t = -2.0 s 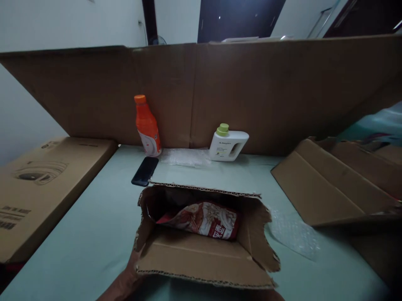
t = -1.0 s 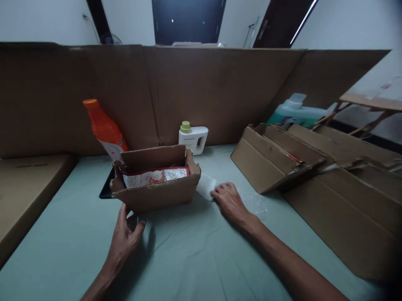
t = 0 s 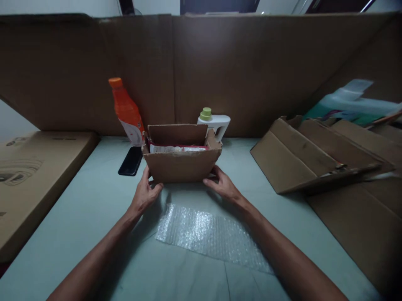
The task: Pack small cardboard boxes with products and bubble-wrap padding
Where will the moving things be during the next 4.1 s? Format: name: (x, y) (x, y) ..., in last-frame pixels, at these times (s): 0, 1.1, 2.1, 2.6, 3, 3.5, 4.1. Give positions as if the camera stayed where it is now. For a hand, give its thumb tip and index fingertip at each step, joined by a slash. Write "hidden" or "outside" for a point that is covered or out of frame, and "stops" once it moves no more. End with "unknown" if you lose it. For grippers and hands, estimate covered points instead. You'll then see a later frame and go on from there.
small open cardboard box with red-and-white pouch: (181, 156) (190, 154) (205, 164) (200, 162) (200, 159) (192, 164) (192, 164)
shorter bubble-wrap sheet: hidden hidden (165, 144) (163, 145) (159, 143) (108, 181) (67, 294)
left hand: (162, 183)/(154, 161) (146, 190)/(139, 169) (159, 148)/(157, 143) (159, 151)/(157, 146) (155, 143)/(152, 139) (74, 205)/(79, 207) outside
right hand: (203, 180)/(203, 163) (214, 185)/(216, 173) (215, 185)/(221, 180) (210, 184)/(214, 178) (212, 185)/(216, 178) (220, 183)/(222, 174) (131, 223)/(131, 220)

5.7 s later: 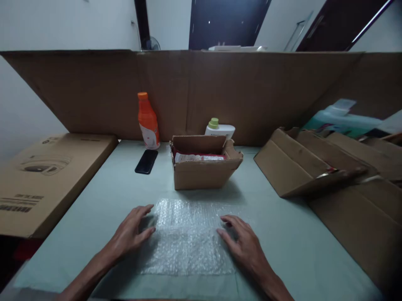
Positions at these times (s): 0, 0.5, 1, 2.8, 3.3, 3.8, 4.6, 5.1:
small open cardboard box with red-and-white pouch: (204, 164) (201, 158) stops
long bubble-wrap sheet: (198, 215) (198, 215) (208, 211) hidden hidden (146, 258) (159, 234) (151, 234)
shorter bubble-wrap sheet: (185, 252) (185, 252) (185, 252) (170, 217) (160, 215) hidden hidden hidden
left hand: (150, 223)/(153, 206) (178, 174)/(177, 160) (160, 209)/(160, 207) (156, 202)/(163, 192) outside/(207, 252) (170, 265)/(164, 237) (170, 261)/(169, 241) (167, 262)/(165, 242)
right hand: (222, 226)/(221, 219) (214, 179)/(215, 171) (239, 215)/(240, 217) unknown

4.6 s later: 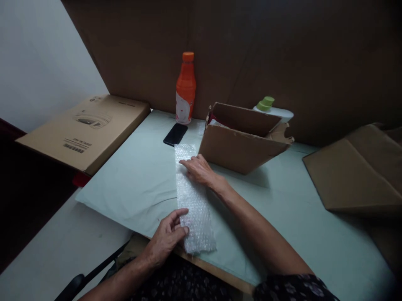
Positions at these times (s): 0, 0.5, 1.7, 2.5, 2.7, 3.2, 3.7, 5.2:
small open cardboard box with red-and-white pouch: (244, 139) (244, 139) (244, 139) (244, 139) (244, 139) (244, 139) (244, 139) (241, 163)
long bubble-wrap sheet: (194, 201) (191, 197) (189, 194) (193, 199) (192, 203) (193, 192) (195, 220) (335, 164)
left hand: (191, 227)/(189, 212) (187, 227)/(185, 211) (178, 217)/(178, 198) (181, 214)/(184, 199) (182, 225)/(187, 206) (178, 204)/(171, 187) (194, 218)/(184, 194) (206, 171)/(215, 166)
right hand: (188, 171)/(180, 164) (213, 255)/(197, 232) (209, 235)/(198, 224) (200, 229)/(193, 219) (200, 224)/(193, 214) (201, 209)/(196, 198) (209, 219)/(210, 198) (311, 164)/(320, 162)

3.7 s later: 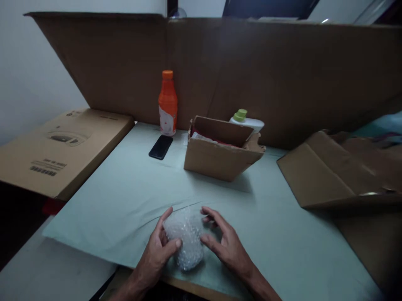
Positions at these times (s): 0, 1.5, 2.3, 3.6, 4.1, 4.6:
small open cardboard box with red-and-white pouch: (221, 150) (222, 176) (222, 177) (242, 194) (198, 191) (197, 187)
long bubble-wrap sheet: (185, 238) (296, 172) (221, 180) (194, 195) stops
left hand: (181, 238)/(172, 210) (189, 187)/(197, 181) (208, 165)/(216, 168) (204, 205)/(200, 195) (171, 195)/(162, 177) (179, 202)/(169, 183)
right hand: (198, 237)/(197, 212) (278, 175)/(285, 171) (238, 177)/(229, 168) (249, 225)/(251, 206) (225, 234)/(245, 202) (219, 230)/(255, 193)

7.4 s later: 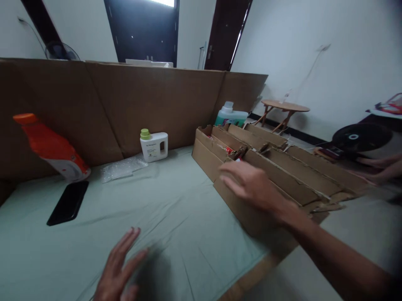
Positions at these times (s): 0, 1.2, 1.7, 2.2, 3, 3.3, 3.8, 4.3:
left hand: (135, 270)/(142, 247) (125, 262)/(128, 248) unknown
right hand: (221, 177)/(216, 169) (224, 157)/(227, 152) (241, 243)/(234, 217) (203, 186)/(203, 173) (147, 239)/(139, 230) (140, 235)/(134, 227) (141, 235)/(135, 226) (134, 251)/(132, 233)

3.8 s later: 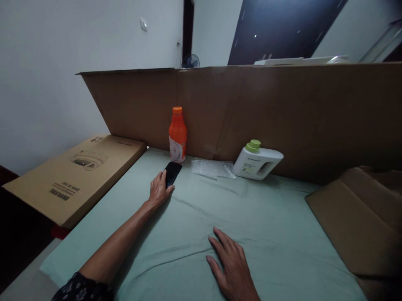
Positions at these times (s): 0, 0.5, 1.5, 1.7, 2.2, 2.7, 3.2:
small open cardboard box with red-and-white pouch: hidden hidden hidden hidden outside (230, 220) (228, 208)
left hand: (171, 185)/(165, 170) (180, 251)/(182, 229) outside/(220, 290) outside/(216, 286) outside/(212, 280) (199, 235)/(196, 224) (193, 224)/(188, 205)
right hand: (213, 254)/(209, 240) (204, 265)/(206, 244) unknown

